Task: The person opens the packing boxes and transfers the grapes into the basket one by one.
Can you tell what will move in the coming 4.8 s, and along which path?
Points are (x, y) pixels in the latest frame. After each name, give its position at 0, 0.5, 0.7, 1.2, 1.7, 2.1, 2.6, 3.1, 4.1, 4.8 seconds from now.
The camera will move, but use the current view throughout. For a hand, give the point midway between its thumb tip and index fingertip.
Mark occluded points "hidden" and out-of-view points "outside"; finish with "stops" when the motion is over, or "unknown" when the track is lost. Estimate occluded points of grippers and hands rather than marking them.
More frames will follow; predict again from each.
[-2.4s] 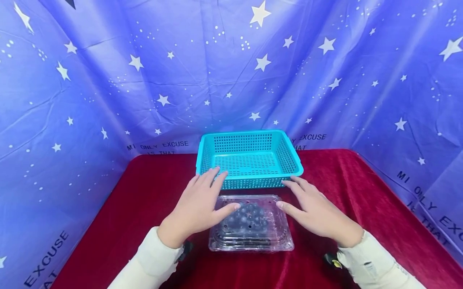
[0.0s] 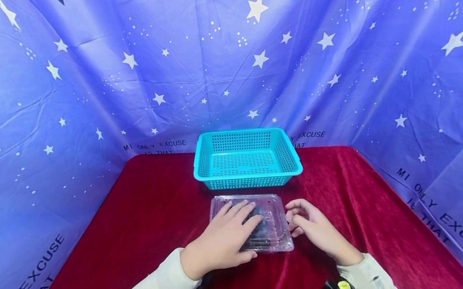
left hand: (265, 236) (265, 234) (265, 233) (263, 228) (262, 229) (262, 229) (262, 229) (262, 229) (257, 227) (247, 227)
right hand: (296, 214) (294, 218) (294, 219) (294, 222) (295, 225) stops

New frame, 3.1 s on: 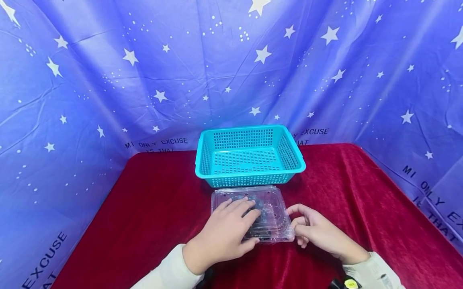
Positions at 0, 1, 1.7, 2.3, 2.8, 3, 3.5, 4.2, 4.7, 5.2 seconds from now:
left hand: (265, 227) (259, 226) (249, 226) (244, 227) (243, 228) (242, 230) (242, 229) (243, 228) stops
right hand: (296, 224) (295, 225) (296, 225) (295, 225) (296, 226) (297, 230) (301, 237) stops

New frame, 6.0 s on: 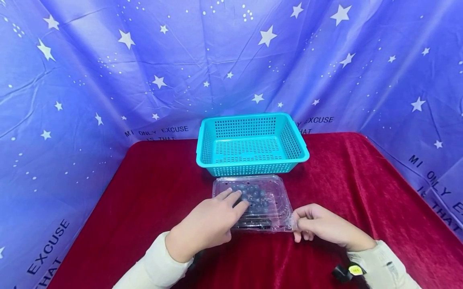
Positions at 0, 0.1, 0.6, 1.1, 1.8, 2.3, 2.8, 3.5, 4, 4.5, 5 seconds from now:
left hand: (244, 216) (244, 216) (244, 215) (244, 214) (243, 207) (239, 203) (233, 190) (224, 174) (224, 162) stops
right hand: (304, 231) (304, 231) (303, 231) (303, 231) (305, 227) (302, 221) (298, 212) (285, 205) (276, 197) (277, 197) (279, 200)

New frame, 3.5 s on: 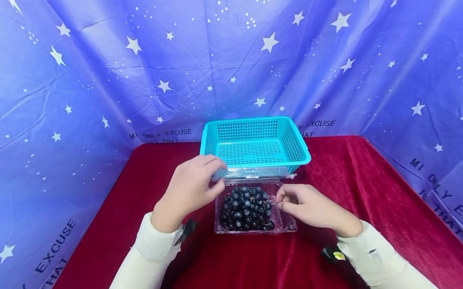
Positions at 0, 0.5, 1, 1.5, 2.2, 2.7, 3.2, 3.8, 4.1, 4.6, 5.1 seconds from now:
bunch of dark grapes: (248, 201) (248, 201) (248, 201) (248, 201) (248, 201) (249, 197) (248, 198) (250, 199) (253, 198) (256, 198) (260, 197)
left hand: (227, 175) (227, 164) stops
right hand: (287, 206) (278, 198) (279, 198) (281, 201) (279, 206) (278, 205) (279, 203) (278, 200) (279, 197) (281, 194) (282, 192)

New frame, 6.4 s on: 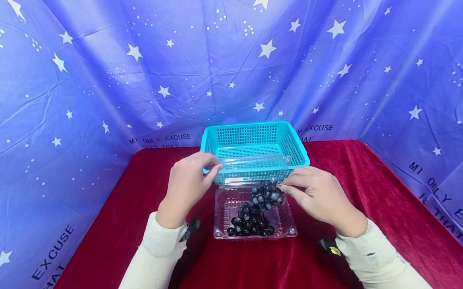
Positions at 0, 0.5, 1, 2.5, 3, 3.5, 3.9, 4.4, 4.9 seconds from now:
bunch of dark grapes: (265, 197) (269, 195) (278, 189) (299, 176) (305, 172) (311, 167) (310, 164) (313, 157) (313, 151)
right hand: (289, 190) (294, 186) (303, 180) (332, 165) (340, 162) (345, 156) (342, 153) (342, 146) (343, 136)

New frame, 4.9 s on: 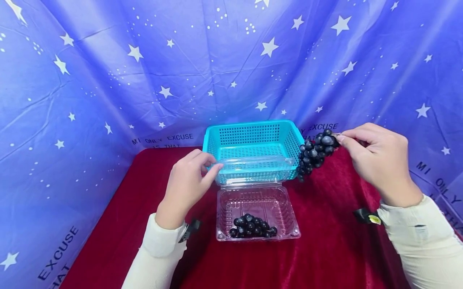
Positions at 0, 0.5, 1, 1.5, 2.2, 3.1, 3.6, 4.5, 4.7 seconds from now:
bunch of dark grapes: (316, 152) (318, 144) (319, 135) (313, 134) (305, 139) (285, 141) (275, 145) (281, 155) (283, 157)
right hand: (347, 136) (349, 125) (350, 116) (342, 114) (330, 121) (306, 127) (295, 131) (303, 145) (305, 148)

